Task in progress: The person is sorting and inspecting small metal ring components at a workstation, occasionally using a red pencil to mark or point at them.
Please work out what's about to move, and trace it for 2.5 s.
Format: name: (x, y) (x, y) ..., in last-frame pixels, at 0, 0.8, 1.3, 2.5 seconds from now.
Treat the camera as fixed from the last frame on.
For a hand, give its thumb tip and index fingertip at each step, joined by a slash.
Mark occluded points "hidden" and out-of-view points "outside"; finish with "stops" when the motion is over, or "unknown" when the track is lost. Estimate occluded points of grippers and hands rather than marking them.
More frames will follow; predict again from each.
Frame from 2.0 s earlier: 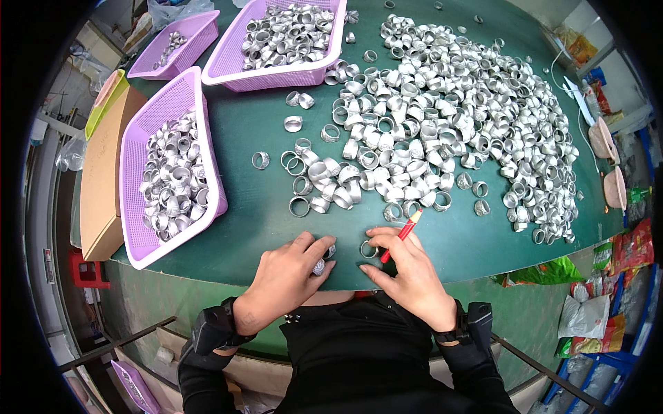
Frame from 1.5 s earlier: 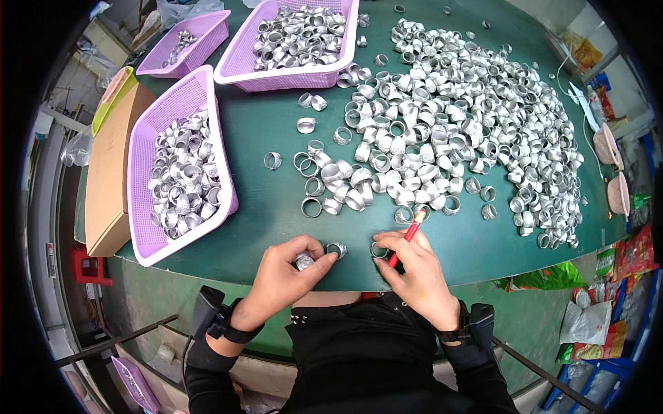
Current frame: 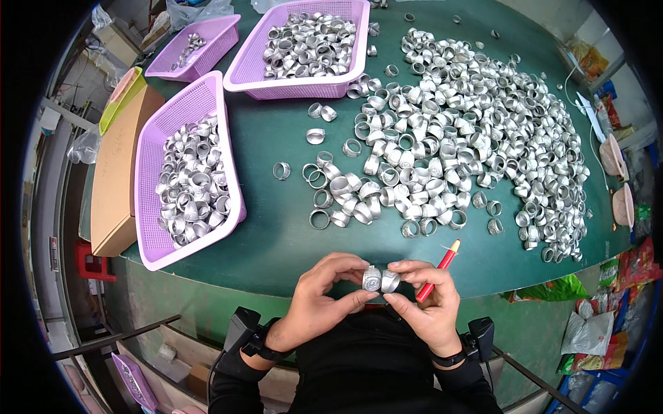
red pencil: (439, 270) (426, 266) (435, 255) (437, 268)
silver metal ring: (372, 278) (350, 267) (348, 266) (367, 281)
silver metal ring: (390, 280) (395, 270) (389, 266) (389, 281)
left hand: (371, 292)/(367, 263) (351, 277)/(346, 260) (349, 276)/(346, 254) (369, 290)/(367, 273)
right hand: (387, 300)/(405, 280) (401, 286)/(401, 271) (395, 277)/(408, 256) (388, 295)/(398, 273)

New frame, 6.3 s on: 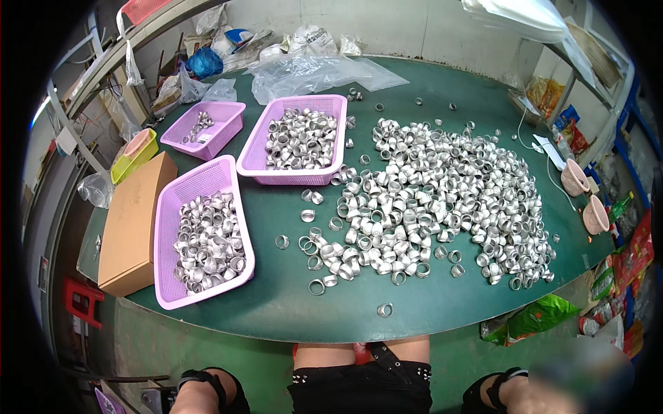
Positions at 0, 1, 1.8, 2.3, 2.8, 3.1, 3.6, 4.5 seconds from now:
red pencil: hidden (414, 298) (397, 305) (416, 310) (418, 305) (446, 298) (428, 258) (441, 291)
small bunch of silver rings: hidden (320, 317) (348, 331) (333, 337) (340, 344) (303, 213) hidden hidden
silver metal ring: (317, 287) (343, 308) (359, 316) (354, 325) (334, 334) hidden hidden hidden
silver metal ring: (385, 309) (375, 293) (376, 287) (367, 300) (344, 312) hidden hidden hidden
silver metal ring: hidden hidden hidden hidden hidden hidden (407, 270) (412, 302)
left hand: outside (342, 318)/(338, 296) (341, 314)/(368, 315) (362, 336)/(353, 312) (333, 319)/(356, 317) (302, 194)/(301, 187) (338, 267)/(330, 244) (338, 312)/(338, 299)

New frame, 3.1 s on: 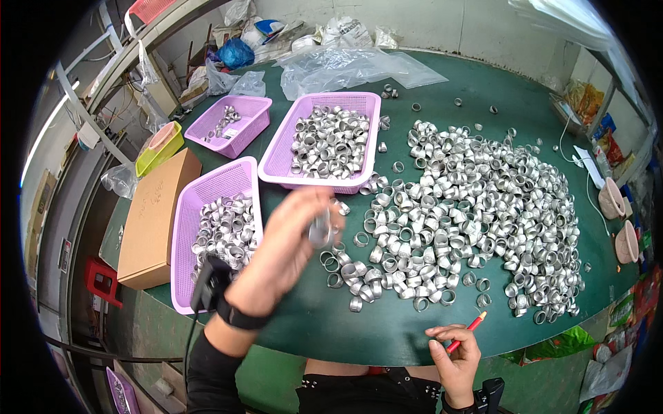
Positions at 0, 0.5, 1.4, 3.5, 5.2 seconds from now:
red pencil: (465, 333) (453, 284) (462, 320) (444, 339) (419, 334)
silver metal ring: hidden hidden (353, 324) (376, 352) hidden
silver metal ring: hidden (430, 295) (430, 329) (403, 353) hidden
silver metal ring: hidden hidden (383, 317) (383, 317) (385, 338)
left hand: (319, 212)/(319, 203) (357, 284)/(351, 258) (352, 332)/(353, 320) (373, 365)/(376, 338) (345, 333)/(344, 318)
right hand: (427, 346)/(441, 337) (430, 301)/(438, 277) (427, 335)/(438, 323) (398, 365)/(412, 344) (385, 352)/(392, 338)

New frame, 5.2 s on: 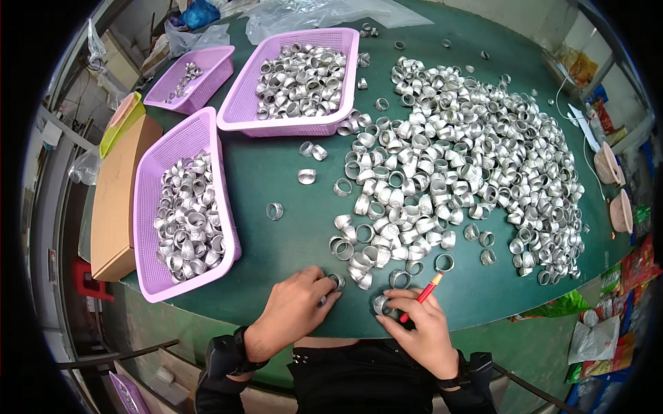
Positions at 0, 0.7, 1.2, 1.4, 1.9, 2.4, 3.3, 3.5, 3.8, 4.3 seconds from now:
red pencil: (421, 297) (434, 302) (440, 308) (432, 311) (445, 280) (431, 282) (430, 286) (434, 289) (448, 296) (436, 302)
silver metal ring: hidden (337, 320) (336, 330) (340, 333) (348, 347) hidden hidden hidden hidden hidden
silver metal ring: (335, 282) (371, 318) (362, 314) (361, 322) (345, 330) hidden hidden hidden hidden hidden
silver metal ring: (382, 304) (390, 318) (388, 319) (386, 321) (367, 344) hidden hidden hidden hidden hidden
silver metal ring: (400, 278) (400, 278) (400, 278) (400, 278) (400, 278) (405, 287) (397, 301) (398, 302) (401, 312) (403, 323)
silver metal ring: hidden hidden hidden hidden (356, 271) (356, 271) (349, 274) (345, 273) (350, 301) (374, 322)
left hand: (335, 298)/(333, 282) (364, 333)/(367, 308) (368, 328)/(359, 299) (370, 333)/(362, 310) (350, 330)/(372, 326) (306, 102)/(294, 76) (353, 292)/(348, 265) (347, 289)/(343, 261) (343, 313)/(343, 288) (365, 339)/(372, 302)
right hand: (383, 319)/(390, 303) (384, 337)/(400, 317) (387, 335)/(401, 316) (382, 336)/(393, 317) (402, 300)/(413, 288) (400, 301)/(405, 291) (393, 313)/(402, 293) (396, 314)/(404, 296) (398, 327)/(416, 308) (395, 340)/(414, 314)

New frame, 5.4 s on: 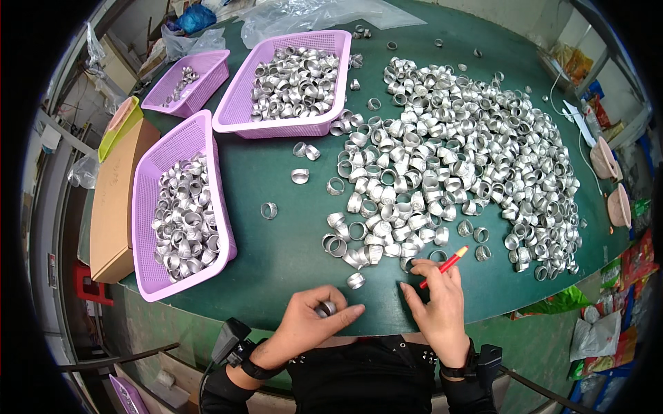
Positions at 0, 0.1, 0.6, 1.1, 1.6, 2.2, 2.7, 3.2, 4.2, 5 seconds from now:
red pencil: (444, 266) (434, 267) (428, 292) (416, 296) (445, 304) (438, 303) (436, 315) (431, 319) (442, 184) (496, 264)
silver metal ring: (325, 308) (326, 295) hidden hidden hidden hidden hidden hidden hidden hidden
silver metal ring: (355, 280) (355, 280) (355, 280) (367, 302) (384, 309) (384, 324) (354, 327) (349, 347) hidden hidden
silver metal ring: (408, 264) (408, 265) (395, 300) (383, 305) (398, 312) (406, 327) (374, 326) (368, 333) hidden hidden
left hand: (358, 315)/(348, 321) (350, 287)/(347, 276) (354, 312)/(342, 295) (369, 317)/(365, 290) (381, 324)/(383, 303) (363, 328)/(382, 306) (379, 337)/(376, 313) (356, 311)/(385, 321) (380, 256)/(383, 227) (401, 160)/(396, 145)
right hand: (410, 284)/(420, 272) (405, 286)/(409, 274) (396, 313)/(402, 300) (382, 317)/(388, 308) (397, 326)/(413, 312) (410, 333)/(423, 314) (389, 330)/(399, 323) (379, 347)/(390, 341) (434, 203)/(426, 185) (488, 263)/(490, 250)

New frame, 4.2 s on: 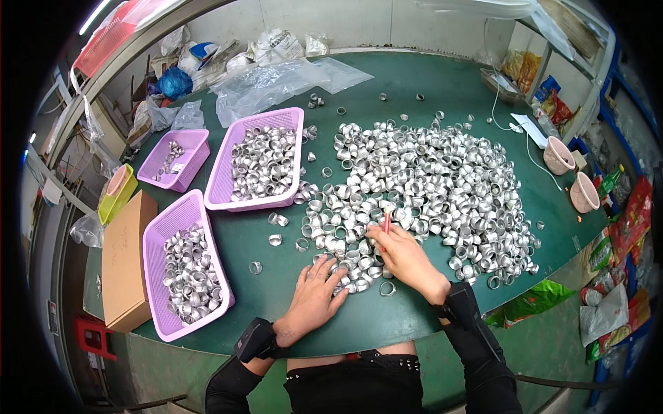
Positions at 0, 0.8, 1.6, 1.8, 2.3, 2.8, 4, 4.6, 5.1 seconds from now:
red pencil: (385, 230) (443, 285) (390, 276) (378, 260) (373, 247) (350, 258) (360, 271) (371, 322) (379, 331)
silver metal ring: hidden hidden hidden hidden hidden hidden (320, 312) (327, 334) (342, 344)
silver metal ring: hidden hidden hidden hidden hidden hidden hidden (356, 327) (351, 340)
left hand: (346, 293)/(345, 271) (354, 215)/(349, 203) (341, 310)/(342, 293) (331, 328)/(331, 314) (316, 325)/(313, 316) (322, 319)/(313, 300) (301, 305)/(310, 300) (331, 348)/(320, 329) (340, 354)/(335, 337)
right hand: (381, 246)/(372, 233) (435, 285)/(435, 274) (375, 290)/(373, 274) (365, 275)/(366, 266) (359, 262)/(362, 253) (333, 270)/(337, 264) (348, 286)/(345, 276) (360, 337)/(359, 327) (350, 353)/(359, 335)

